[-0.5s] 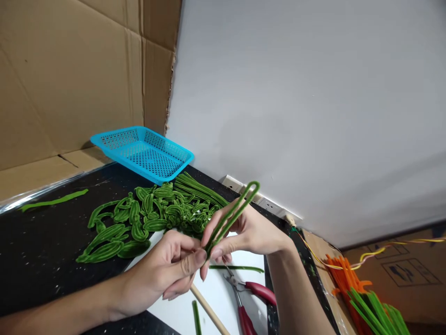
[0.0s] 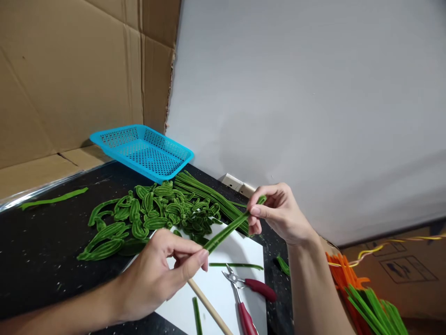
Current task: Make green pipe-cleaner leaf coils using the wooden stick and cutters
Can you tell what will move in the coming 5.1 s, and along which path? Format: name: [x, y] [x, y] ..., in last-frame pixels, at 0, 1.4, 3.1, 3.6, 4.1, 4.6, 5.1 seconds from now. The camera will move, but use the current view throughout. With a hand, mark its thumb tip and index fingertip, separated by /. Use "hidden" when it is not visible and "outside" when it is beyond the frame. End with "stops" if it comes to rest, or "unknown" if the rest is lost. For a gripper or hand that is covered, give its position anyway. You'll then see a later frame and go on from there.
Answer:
folded green pipe cleaner: [226, 232] [195, 247] [187, 262] [219, 253] [199, 293] [194, 279] [191, 270]
red-handled cutters: [246, 293] [246, 293] [253, 302] [287, 320] [281, 312] [277, 305] [253, 301]
left hand: [206, 252]/[194, 279] [210, 249]/[205, 253] [214, 228]/[201, 256] [221, 248]/[205, 267] [223, 260]/[209, 288] [222, 246]/[218, 266] [204, 227]/[208, 252]
right hand: [246, 212]/[249, 212] [216, 239]/[213, 255] [258, 320]/[247, 281] [300, 314]/[254, 296] unknown

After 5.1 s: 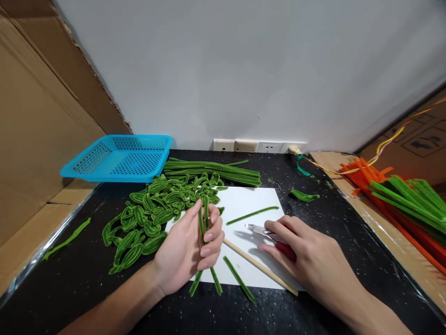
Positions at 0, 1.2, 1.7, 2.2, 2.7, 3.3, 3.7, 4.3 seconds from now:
folded green pipe cleaner: [205, 242] [246, 248] [248, 236] [248, 232] [239, 264] [255, 258] [240, 255] [261, 272]
red-handled cutters: [275, 240] [272, 231] stops
left hand: [204, 201]/[212, 221] [238, 229]/[226, 228] [239, 228]/[225, 231] [236, 231]/[235, 227] [242, 243]/[242, 226] [252, 249]/[248, 252] [256, 249]/[253, 265] [264, 265]/[260, 276]
right hand: [263, 243]/[266, 231] [291, 290]/[264, 240] [281, 244]/[273, 235] [282, 235]/[274, 234] [279, 240]/[278, 253] [310, 241]/[282, 247] [285, 254]/[269, 242] [272, 272]/[269, 263]

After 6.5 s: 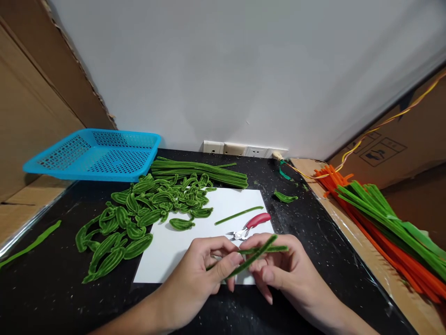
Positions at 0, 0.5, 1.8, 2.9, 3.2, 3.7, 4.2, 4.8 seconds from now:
folded green pipe cleaner: [245, 259] [240, 253] [242, 253] [234, 244] [235, 247] [239, 250] [239, 249] [239, 254]
left hand: [248, 256]/[245, 271] [243, 252]/[243, 288] [238, 251]/[238, 257] [236, 246]/[226, 241] [236, 247]/[231, 240] [236, 254]/[233, 266] [238, 248]/[230, 262] [241, 256]/[230, 267]
right hand: [260, 272]/[243, 249] [258, 242]/[249, 218] [253, 249]/[247, 237] [253, 249]/[249, 243] [254, 249]/[251, 245] [257, 250]/[253, 247] [262, 252]/[254, 252] [253, 256]/[244, 249]

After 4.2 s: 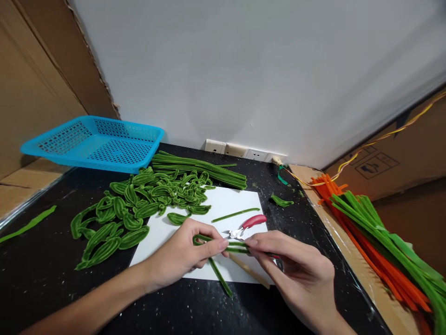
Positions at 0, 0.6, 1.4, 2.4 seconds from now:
right hand: [257, 251]/[250, 249] [248, 254]/[241, 246] [260, 261]/[244, 248] [265, 272]/[239, 248]

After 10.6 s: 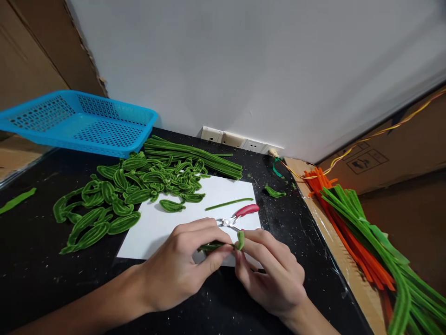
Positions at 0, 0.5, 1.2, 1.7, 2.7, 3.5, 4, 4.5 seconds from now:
folded green pipe cleaner: [235, 246] [234, 244] [230, 251] [229, 251] [229, 249] [224, 243] [232, 237] [225, 248]
left hand: [228, 246]/[235, 252] [225, 244]/[231, 246] [226, 255]/[236, 265] [214, 259]/[219, 277] [228, 250]/[231, 266] [210, 249]/[219, 262] [228, 242]/[228, 243] [229, 235]/[226, 235]
right hand: [242, 246]/[234, 250] [236, 241]/[237, 254] [244, 258]/[232, 251] [234, 253]/[228, 266] [251, 258]/[233, 245] [223, 242]/[227, 262] [237, 236]/[235, 247] [229, 243]/[228, 251]

